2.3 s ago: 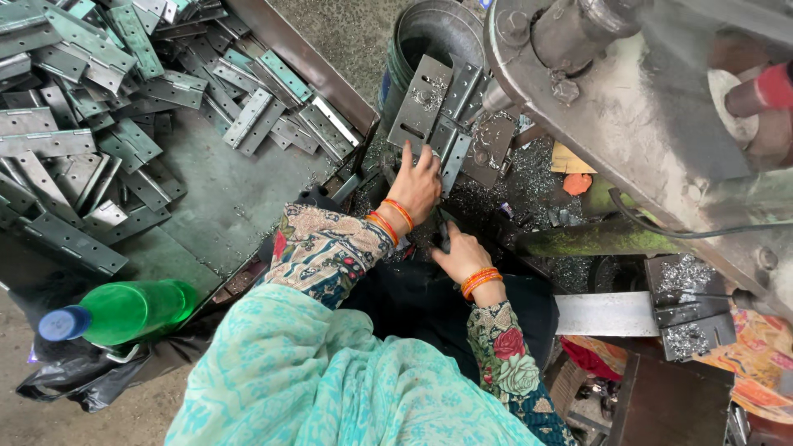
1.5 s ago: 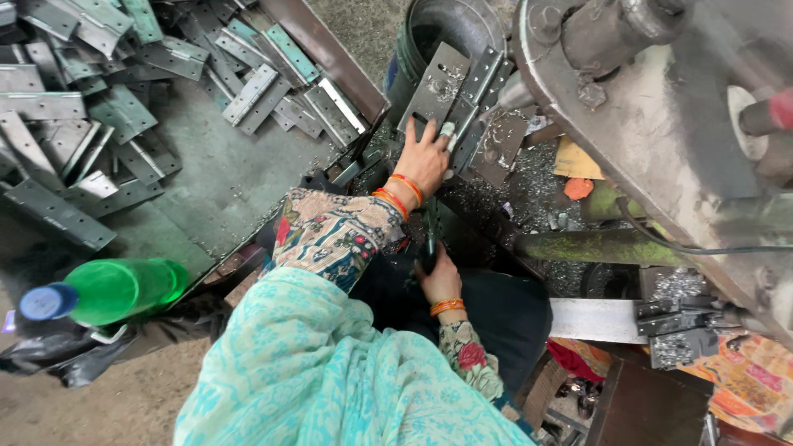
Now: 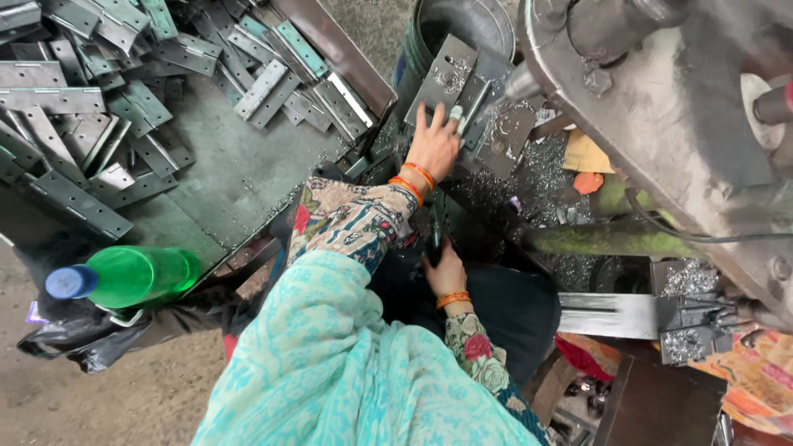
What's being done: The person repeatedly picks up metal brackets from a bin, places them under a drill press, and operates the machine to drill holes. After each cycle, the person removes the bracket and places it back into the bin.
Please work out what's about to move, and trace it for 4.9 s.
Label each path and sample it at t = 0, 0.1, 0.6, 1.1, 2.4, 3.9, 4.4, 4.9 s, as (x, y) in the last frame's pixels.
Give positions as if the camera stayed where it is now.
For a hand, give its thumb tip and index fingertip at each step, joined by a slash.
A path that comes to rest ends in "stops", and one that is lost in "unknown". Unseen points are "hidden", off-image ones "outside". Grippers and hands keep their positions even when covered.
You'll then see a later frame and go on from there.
steel hinge bracket: (477, 109) (481, 104) (480, 103) (476, 97) (464, 136) (473, 151) (465, 136) (468, 123)
drill press lever handle: (435, 245) (439, 242) (433, 251) (446, 228) (450, 227) (461, 253) (455, 231) (435, 243)
left hand: (452, 146)/(449, 140) (456, 142)/(454, 134) (464, 139)/(457, 134) (461, 137)/(455, 128) (443, 171)/(439, 160) (440, 127)/(433, 104) (445, 170)/(444, 156) (443, 160)/(442, 153)
right hand: (424, 259)/(444, 238) (428, 254)/(448, 225) (421, 261)/(440, 240) (439, 248)/(457, 227) (438, 241)/(454, 219) (495, 182)/(500, 176) (447, 224)/(466, 197) (420, 261)/(445, 235)

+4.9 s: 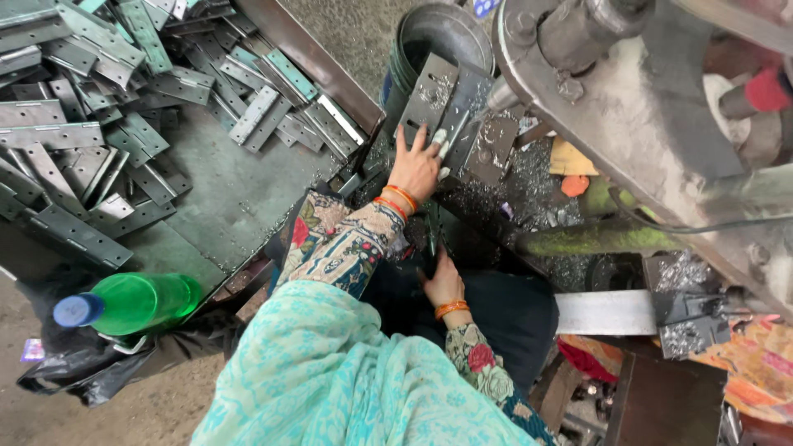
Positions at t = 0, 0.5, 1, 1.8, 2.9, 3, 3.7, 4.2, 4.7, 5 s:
steel hinge bracket: (456, 134) (463, 124) (458, 125) (461, 114) (461, 103) (459, 103) stops
steel hinge bracket: (259, 119) (259, 119) (259, 119) (259, 119) (259, 119) (259, 119) (259, 119) (248, 127) (223, 187) (226, 192)
drill press lever handle: (432, 251) (438, 252) (444, 235) (442, 237) (439, 248) (441, 241) (435, 249) (435, 242) (413, 225) (414, 214)
left hand: (435, 170)/(433, 164) (442, 159)/(439, 153) (444, 159)/(437, 153) (448, 148)/(445, 146) (453, 144)/(446, 139) (452, 144)/(446, 137) (425, 131)/(415, 120) (260, 149)/(228, 130) (237, 200)/(210, 189) (233, 198)/(204, 176)
right hand: (419, 271)/(442, 243) (425, 266)/(445, 239) (436, 252)/(453, 227) (434, 253)/(450, 229) (431, 265)/(449, 236) (434, 260)/(453, 231) (427, 264)/(444, 236) (428, 262)/(444, 231) (409, 250)/(425, 219) (406, 237)/(423, 218)

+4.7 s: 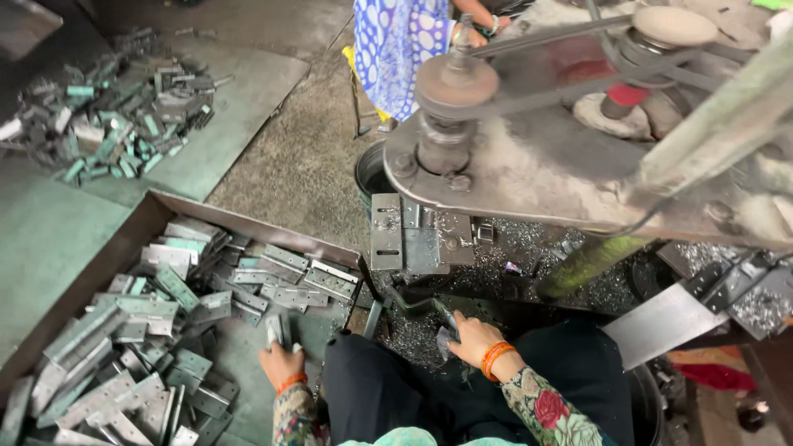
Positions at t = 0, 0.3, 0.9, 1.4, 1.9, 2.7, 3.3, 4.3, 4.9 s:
steel hinge bracket: (281, 332) (284, 335) (361, 240) (443, 244) (451, 221) (450, 224) (451, 223) (451, 214) (452, 222)
drill press lever handle: (447, 320) (447, 310) (455, 313) (457, 318) (462, 340) (462, 333) (460, 342) (459, 338) (460, 350)
left hand: (296, 339)/(275, 336) (293, 339)/(269, 327) (355, 253)/(349, 232) (435, 283)/(435, 272) (441, 269)/(443, 256) (441, 248)/(436, 244) (443, 255)/(438, 246) (441, 249)/(440, 238) (438, 239)/(440, 232)
right hand: (451, 344)/(458, 311) (445, 333)/(456, 310) (448, 339)/(462, 317) (453, 343)/(467, 311) (459, 361)/(470, 324) (458, 353)/(471, 327) (455, 366)/(470, 335) (455, 356)/(469, 325) (455, 366)/(471, 336)

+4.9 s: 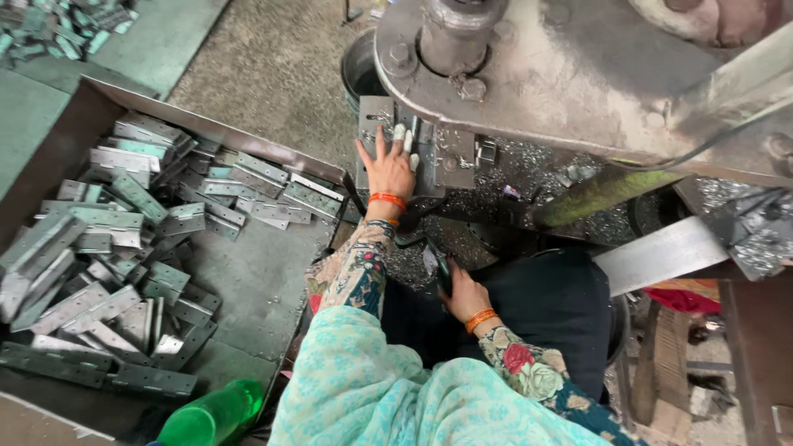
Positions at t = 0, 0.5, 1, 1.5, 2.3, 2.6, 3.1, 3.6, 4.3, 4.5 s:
steel hinge bracket: (413, 136) (413, 133) (414, 162) (416, 157) (422, 194) (434, 166) (420, 163) (415, 154) (416, 138) (414, 128)
drill press lever handle: (441, 270) (437, 242) (442, 242) (443, 242) (464, 259) (464, 259) (464, 259) (445, 265) (450, 264) (447, 248)
left hand: (402, 158)/(403, 148) (407, 173)/(402, 168) (412, 194)/(405, 188) (402, 195)/(401, 182) (400, 187)/(390, 179) (403, 170)/(387, 155) (424, 204)/(415, 177) (403, 194)/(406, 172) (410, 172)/(408, 164) (409, 170)/(409, 157)
right hand: (439, 285)/(451, 253) (439, 261)/(450, 239) (442, 262)/(451, 231) (442, 260)/(453, 231) (449, 215)/(462, 187) (467, 181)/(474, 169) (440, 222)/(440, 194) (443, 281)/(455, 249) (447, 279)/(459, 251) (447, 272)/(458, 242)

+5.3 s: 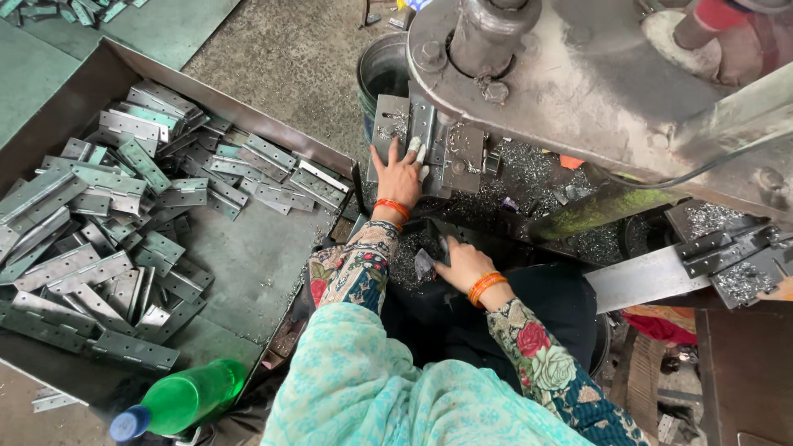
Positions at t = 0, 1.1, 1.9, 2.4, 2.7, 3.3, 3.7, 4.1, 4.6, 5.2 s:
steel hinge bracket: (429, 133) (430, 129) (420, 117) (420, 117) (420, 117) (420, 117) (420, 117) (420, 117) hidden hidden
steel hinge bracket: (317, 187) (317, 187) (303, 195) (304, 204) (280, 259) (264, 246) (415, 168) (421, 155) (420, 133) (416, 152)
drill press lever handle: (441, 244) (445, 274) (434, 253) (438, 250) (437, 252) (442, 252) (439, 249) (440, 250) (442, 273) (441, 271)
left hand: (413, 177)/(414, 169) (424, 166)/(420, 157) (326, 209)/(329, 200) (318, 224)/(322, 211) (297, 269)/(279, 247) (281, 246)/(259, 232) (422, 201)/(410, 174) (422, 205)/(422, 188) (426, 200)/(423, 176) (418, 179)/(413, 165)
right hand: (437, 268)/(451, 239) (443, 290)/(456, 257) (435, 275)/(447, 244) (441, 271)/(452, 239) (442, 272)/(451, 243) (440, 273)/(451, 246) (438, 271)/(448, 241) (438, 275)/(451, 245) (437, 291)/(451, 264) (435, 287)/(448, 261)

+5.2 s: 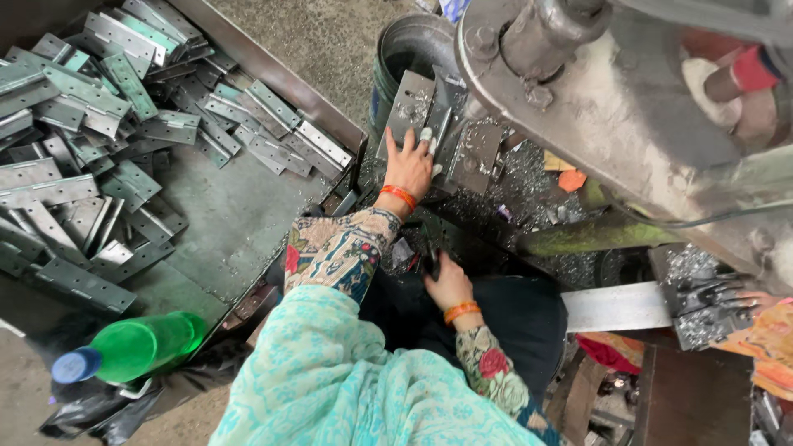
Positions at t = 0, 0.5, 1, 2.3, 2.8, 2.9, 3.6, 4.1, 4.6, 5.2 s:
steel hinge bracket: (444, 134) (443, 128) (441, 123) (448, 106) (440, 147) (440, 154) (438, 179) (444, 164) (439, 153) (439, 143)
drill press lever handle: (431, 259) (429, 260) (434, 238) (425, 262) (440, 240) (440, 240) (455, 267) (455, 267) (438, 247) (437, 249)
left hand: (431, 163)/(428, 147) (430, 159)/(427, 150) (429, 158)/(429, 148) (438, 140)/(432, 129) (425, 189)/(419, 181) (423, 195)/(417, 185) (424, 168)/(416, 159) (430, 166)/(427, 140) (428, 187)/(423, 166) (427, 175)/(422, 167)
right hand: (422, 274)/(439, 250) (421, 276)/(440, 252) (428, 260)/(443, 238) (415, 279)/(434, 254) (435, 258)/(448, 234) (433, 259)/(446, 236) (457, 213)/(472, 190) (448, 200)/(453, 191) (432, 265)/(448, 237) (428, 267)/(444, 241)

